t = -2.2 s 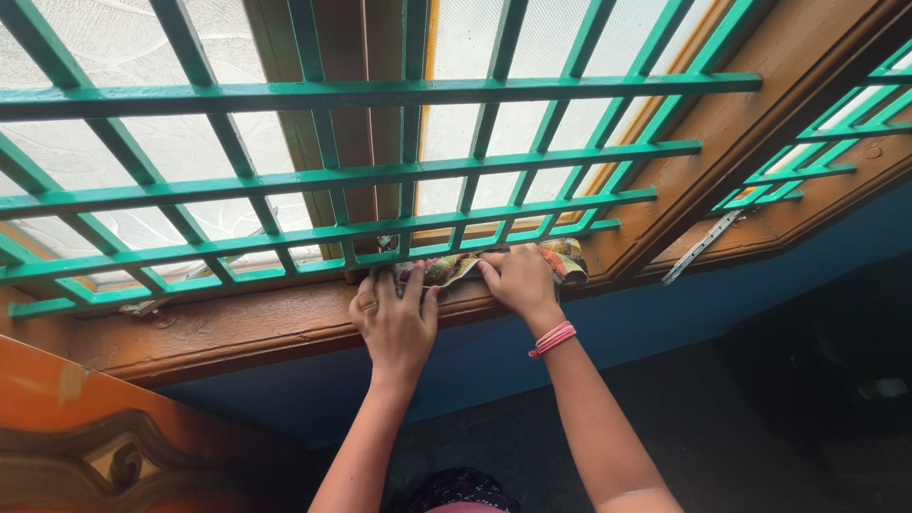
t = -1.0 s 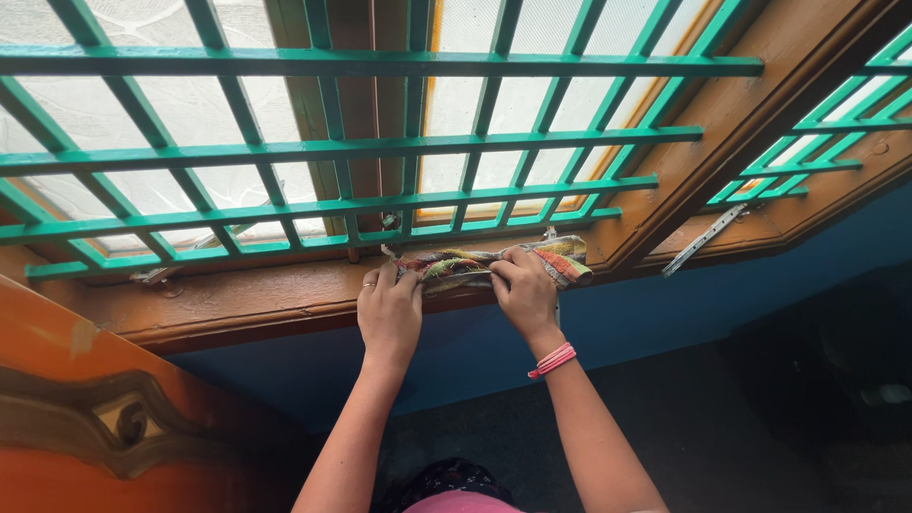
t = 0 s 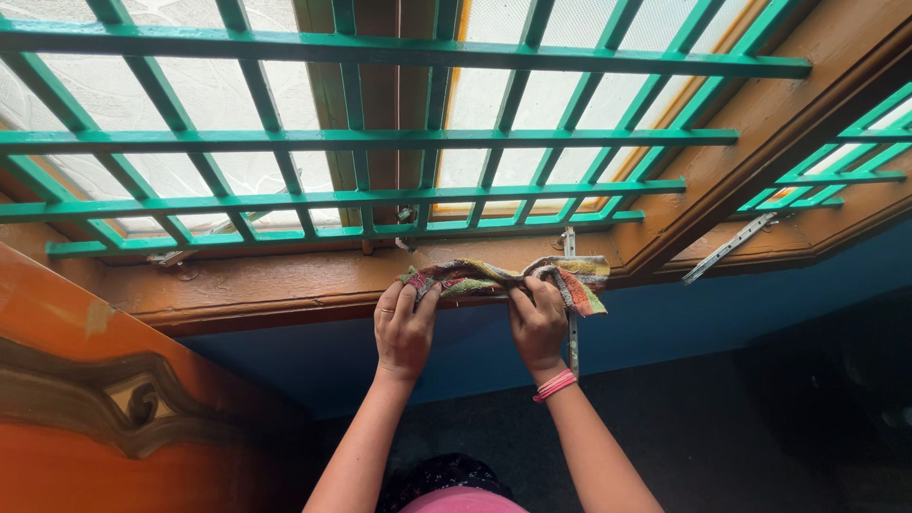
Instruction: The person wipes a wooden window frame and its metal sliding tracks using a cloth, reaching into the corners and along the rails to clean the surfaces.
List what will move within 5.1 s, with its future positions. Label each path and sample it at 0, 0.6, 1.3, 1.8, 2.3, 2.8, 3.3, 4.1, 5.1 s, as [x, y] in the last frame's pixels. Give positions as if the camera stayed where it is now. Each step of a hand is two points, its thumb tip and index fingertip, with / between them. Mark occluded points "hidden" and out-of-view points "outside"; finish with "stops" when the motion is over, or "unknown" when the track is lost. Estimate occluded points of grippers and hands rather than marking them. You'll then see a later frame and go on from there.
multicolored cloth: [496, 278] [499, 281] [542, 319] [583, 358] [540, 361] [559, 360] [603, 296] [636, 280] [605, 364]
left hand: [432, 298]/[435, 284] [435, 301]/[440, 288] [505, 332]/[500, 323] [550, 374]/[544, 363] [510, 378]/[504, 368] [522, 377]/[511, 366] [589, 288]/[584, 271] [625, 299]/[623, 269] [614, 372]/[611, 323]
right hand: [511, 294]/[511, 281] [516, 297]/[518, 293] [584, 330]/[581, 319] [614, 355]/[598, 337] [572, 354]/[569, 351] [582, 351]/[570, 344] [629, 257]/[601, 259] [666, 270]/[650, 255] [627, 376]/[609, 352]

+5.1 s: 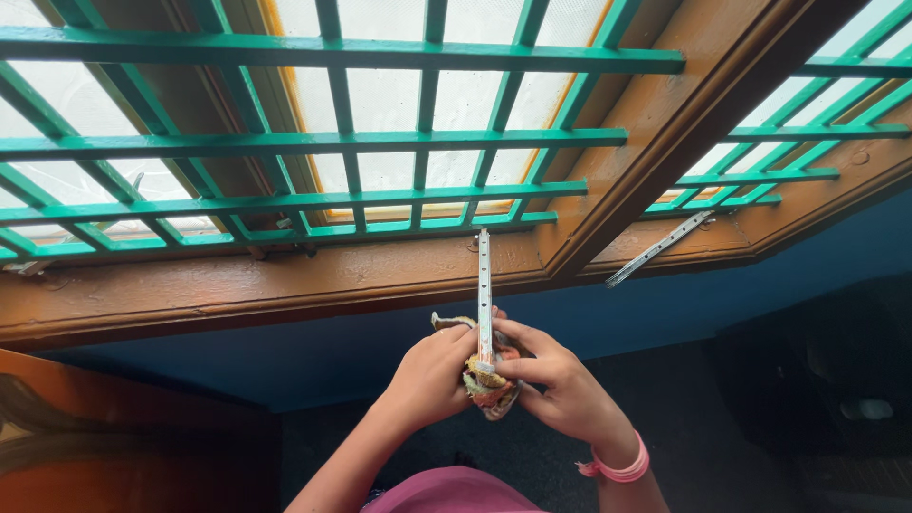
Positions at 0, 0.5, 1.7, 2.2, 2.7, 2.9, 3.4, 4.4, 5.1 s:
multicolored cloth: [484, 380] [466, 363] [474, 271] [471, 267] [469, 266] [468, 276] [478, 299] [458, 414] [410, 391]
perforated metal window stay: [484, 299] [473, 300] [496, 314] [496, 314] [496, 314] [496, 314] [496, 314] [501, 323] [486, 314]
left hand: [497, 388]/[497, 335] [479, 369]/[468, 327] [442, 272]/[452, 247] [442, 255]/[450, 239] [447, 282]/[449, 254] [448, 291]/[448, 264] [453, 314]/[458, 289] [450, 408]/[450, 392] [394, 396]/[397, 379]
right hand: [506, 393]/[484, 368] [492, 369]/[472, 348] [514, 269]/[508, 248] [501, 252]/[498, 237] [511, 255]/[519, 239] [512, 259]/[520, 242] [527, 285]/[532, 260] [525, 366]/[514, 357] [495, 327]/[482, 336]

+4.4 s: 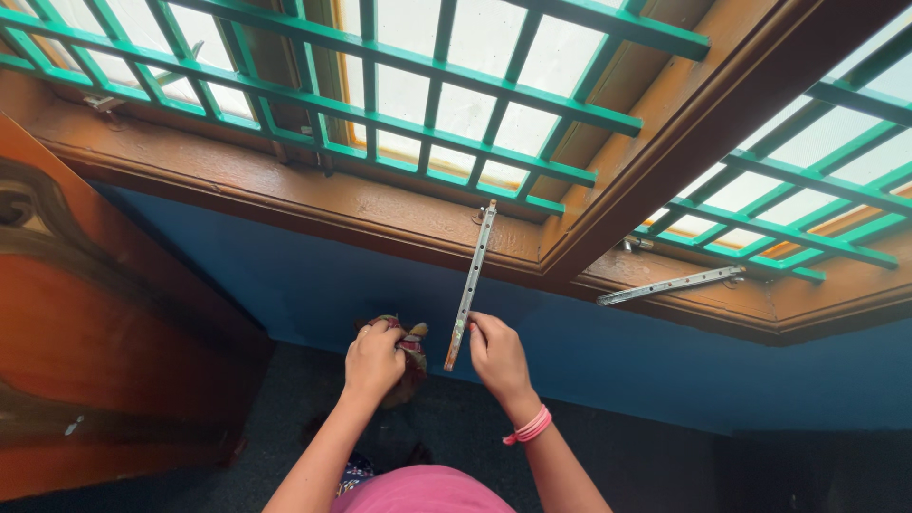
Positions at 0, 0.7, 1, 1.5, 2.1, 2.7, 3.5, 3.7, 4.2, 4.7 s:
multicolored cloth: [403, 356] [367, 317] [343, 300] [283, 271] [146, 174] [170, 136] [176, 144] [184, 148] [185, 155] [184, 173]
perforated metal window stay: [470, 285] [432, 246] [397, 191] [374, 135] [213, 137] stops
left hand: [398, 347]/[404, 334] [351, 315]/[360, 303] [332, 295]/[343, 284] [267, 272]/[276, 256] [130, 168]/[124, 139] [119, 138]/[112, 112] [155, 141]/[164, 119] [161, 148]/[169, 130] [155, 153]/[164, 144] [155, 189]/[166, 182]
right hand: [475, 327]/[469, 317] [448, 266]/[434, 272] [435, 222]/[427, 228] [441, 167]/[437, 174] [244, 202]/[266, 180] [253, 168]/[236, 145] [212, 159]/[218, 130] [219, 160]/[216, 144] [218, 164]/[211, 140] [219, 176]/[205, 153]

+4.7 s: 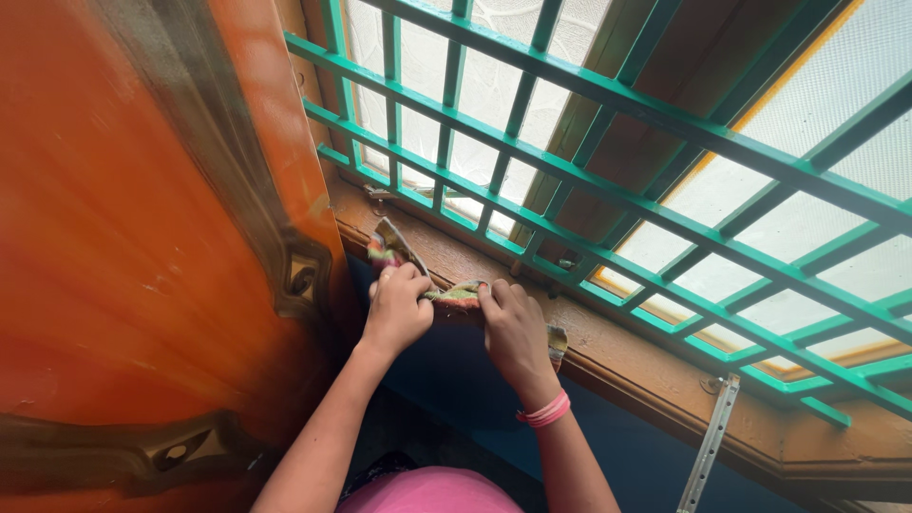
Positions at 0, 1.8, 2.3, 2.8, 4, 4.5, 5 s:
multicolored cloth: [455, 294] [385, 216] [390, 187] [383, 186] [426, 256] [472, 286] [501, 303]
left hand: [420, 299]/[428, 291] [375, 243]/[365, 219] [352, 156]/[364, 169] [365, 189]/[362, 177] [434, 255]/[430, 254] [470, 299]/[469, 297] [509, 324]/[506, 317]
right hand: [493, 310]/[486, 285] [385, 250]/[376, 221] [360, 229]/[363, 190] [356, 226]/[357, 188] [441, 284]/[432, 266] [487, 316]/[480, 297] [520, 341]/[516, 323]

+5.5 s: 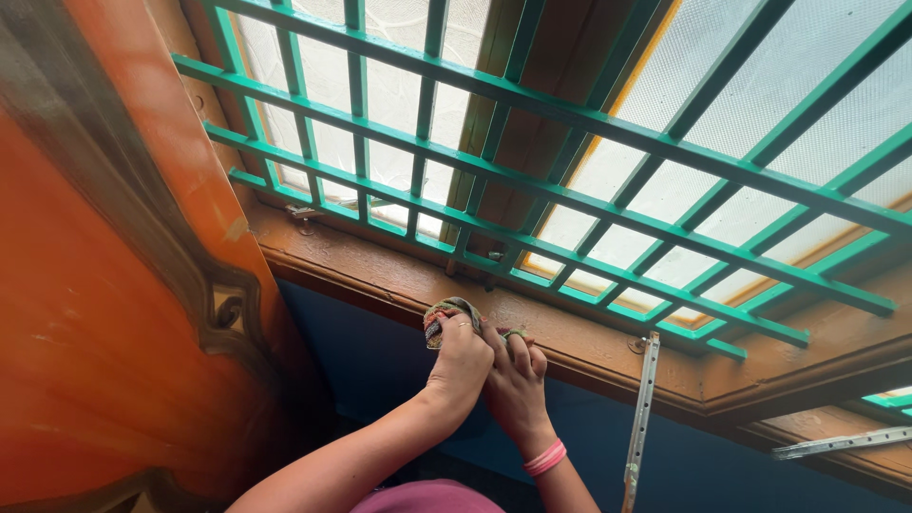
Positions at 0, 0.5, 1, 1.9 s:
multicolored cloth: [465, 321] [422, 329] outside outside
left hand: [466, 353]/[461, 350] [424, 317]/[416, 299] [324, 33]/outside outside
right hand: [482, 359]/[478, 338] [436, 339]/[424, 308] [432, 12]/outside outside

